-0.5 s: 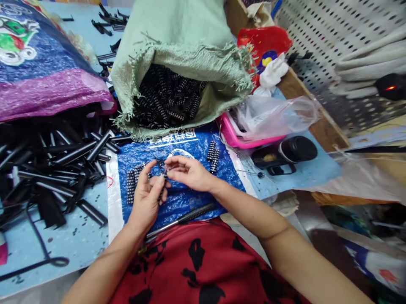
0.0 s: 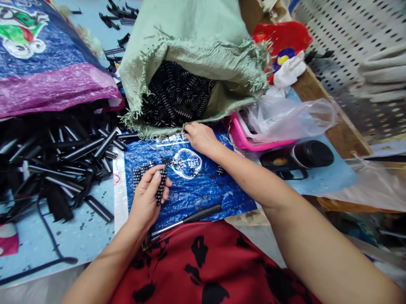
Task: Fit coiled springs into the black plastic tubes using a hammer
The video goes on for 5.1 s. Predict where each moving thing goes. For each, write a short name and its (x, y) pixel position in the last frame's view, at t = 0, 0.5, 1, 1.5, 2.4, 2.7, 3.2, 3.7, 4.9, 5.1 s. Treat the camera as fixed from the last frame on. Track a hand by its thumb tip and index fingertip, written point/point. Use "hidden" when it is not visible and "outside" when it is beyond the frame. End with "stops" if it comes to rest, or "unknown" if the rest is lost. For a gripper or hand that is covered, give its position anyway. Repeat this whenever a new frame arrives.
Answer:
black and silver coiled spring: (161, 186) (177, 193) (173, 197) (167, 180) (157, 174) stops
black and silver coiled spring: (221, 169) (221, 169) (221, 169) (221, 169) (236, 167) (186, 191) (139, 183) (166, 183) (163, 179) (163, 176)
left hand: (163, 172)/(164, 167) (178, 177)/(180, 181) (176, 183)/(175, 184) (145, 186)/(145, 178) (190, 187)/(187, 189) (181, 169)/(179, 164) (147, 169)/(147, 164) (171, 171)/(171, 172) (142, 181)/(144, 177) (135, 183)/(135, 181)
right hand: (186, 135)/(185, 131) (187, 164)/(182, 164) (177, 182)/(172, 173) (171, 193)/(159, 164) (221, 176)/(230, 148) (180, 207)/(175, 168) (173, 124)/(169, 121) (175, 159)/(176, 160) (170, 192)/(153, 166) (191, 179)/(184, 153)

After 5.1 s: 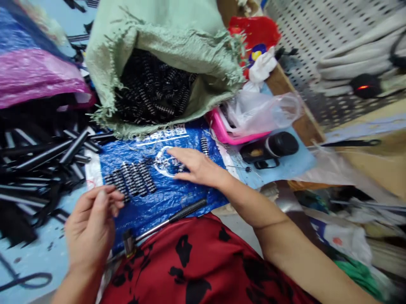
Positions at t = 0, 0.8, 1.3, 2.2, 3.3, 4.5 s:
black and silver coiled spring: (205, 148) (155, 190) (130, 193) (153, 183) (154, 186) (160, 210)
left hand: (113, 189)/(114, 187) (149, 169)/(150, 161) (126, 174)/(133, 171) (154, 171)/(157, 173) (157, 168)/(161, 171) (118, 231)/(118, 215)
right hand: (177, 178)/(168, 152) (157, 209)/(146, 173) (154, 124)/(151, 121) (154, 167)/(149, 162) (162, 148)/(158, 150) (155, 234)/(151, 231)

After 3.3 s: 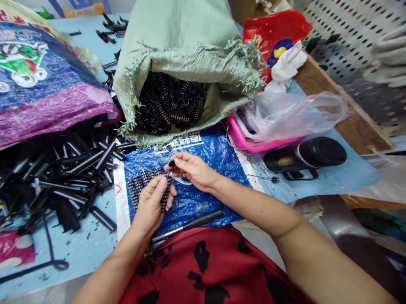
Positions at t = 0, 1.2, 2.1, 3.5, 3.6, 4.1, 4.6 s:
black and silver coiled spring: (166, 193) (159, 248) (184, 256) (150, 253) (143, 266) (126, 281) hidden
black plastic tube: hidden hidden (102, 243) (140, 239) (139, 245) (129, 264) (109, 242)
left hand: (167, 178)/(172, 180) (132, 234)/(134, 219) (103, 233)/(98, 228) (158, 237)/(154, 232) (156, 246)/(151, 237) (124, 254)/(134, 236) (118, 242)/(113, 236)
right hand: (173, 158)/(169, 160) (165, 241)/(157, 240) (172, 205)/(163, 218) (152, 279)/(144, 211) (158, 275)/(139, 236) (145, 287)/(123, 258) (176, 243)/(175, 234)

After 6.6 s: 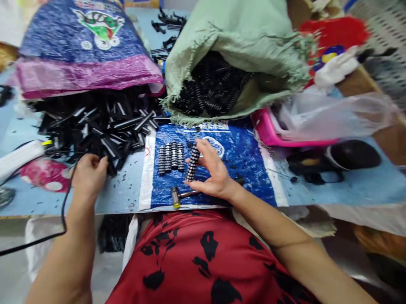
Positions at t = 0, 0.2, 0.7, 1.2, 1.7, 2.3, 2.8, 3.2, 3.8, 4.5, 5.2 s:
small hammer with black grip: (204, 191) (204, 191) (204, 191) (204, 191) (204, 191) (204, 191) (203, 189) (176, 213) (213, 182) stops
black and silver coiled spring: (181, 157) (181, 157) (181, 157) (181, 157) (181, 157) (181, 157) (181, 157) (181, 157) (181, 157) (181, 148) (202, 167)
black and silver coiled spring: (193, 164) (197, 173) (197, 173) (196, 174) (180, 184) (178, 197) hidden hidden hidden hidden hidden
black plastic tube: hidden hidden (96, 175) (158, 183) (168, 182) (173, 195) (161, 188) (157, 192) hidden hidden hidden
black plastic tube: hidden hidden (126, 186) (126, 186) (126, 186) (126, 186) (126, 186) (126, 186) (126, 186) (126, 180) (155, 187)
left hand: (110, 158)/(103, 164) (110, 164)/(103, 167) (106, 175)/(101, 177) (175, 181)/(168, 180) (178, 180)/(176, 183) (176, 187)/(176, 184) (165, 193)/(158, 190) (168, 194)/(154, 190) (128, 195)/(121, 192) (130, 180)/(127, 185) (158, 174)/(155, 175)
right hand: (189, 185)/(197, 145) (196, 200)/(192, 148) (200, 164)/(185, 160) (199, 156)/(186, 161) (181, 209)/(182, 166) (176, 221)/(177, 179) (207, 191)/(201, 186) (183, 210)/(176, 202) (193, 181)/(195, 158) (179, 147)/(184, 142) (200, 146)/(189, 155)

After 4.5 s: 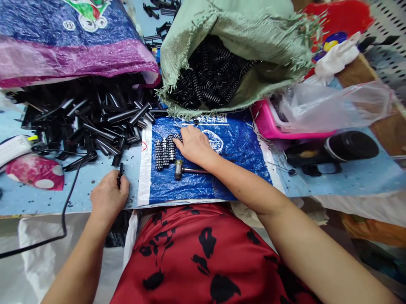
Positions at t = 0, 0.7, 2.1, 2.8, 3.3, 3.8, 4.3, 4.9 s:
small hammer with black grip: (208, 172) (208, 172) (208, 172) (188, 182) (180, 200) (210, 179) stops
black and silver coiled spring: (178, 142) (201, 161) (172, 190) hidden hidden hidden hidden hidden
black and silver coiled spring: (171, 149) (171, 149) (171, 149) (171, 149) (171, 149) (171, 149) (175, 151) (181, 145)
black plastic tube: (120, 176) (151, 182) (167, 197) (150, 188) (149, 190) hidden hidden hidden
left hand: (125, 176)/(122, 181) (154, 169)/(151, 170) (170, 183)/(169, 177) (161, 189)/(151, 187) (160, 190)/(147, 189) (122, 170)/(120, 173) (123, 157)/(117, 158) unknown
right hand: (176, 141)/(181, 135) (198, 138)/(187, 148) (172, 217)/(176, 168) (189, 184)/(187, 182) (180, 203)/(179, 198) (171, 137)/(176, 135) (175, 141)/(176, 142) (174, 149)/(174, 147)

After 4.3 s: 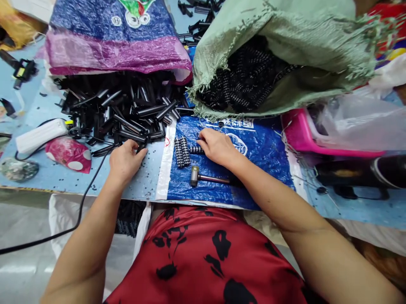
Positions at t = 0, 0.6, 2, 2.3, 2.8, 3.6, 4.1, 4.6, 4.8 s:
black and silver coiled spring: (197, 149) (205, 144) (198, 184) (195, 186) hidden hidden hidden hidden hidden
black and silver coiled spring: (185, 152) (185, 152) (185, 152) (185, 152) (185, 152) (185, 152) (185, 152) (204, 146) (200, 141)
black plastic tube: (141, 147) hidden (193, 181) (190, 185) (175, 183) (151, 202) hidden hidden hidden
black plastic tube: hidden hidden hidden hidden hidden hidden hidden (132, 146) (119, 143)
right hand: (197, 139)/(197, 141) (198, 148)/(196, 146) (194, 207)/(208, 175) (193, 213)/(202, 169) (229, 189)/(222, 183) (223, 191)/(219, 185) (187, 167)/(177, 133) (199, 160)/(201, 136) (193, 144)/(200, 141)

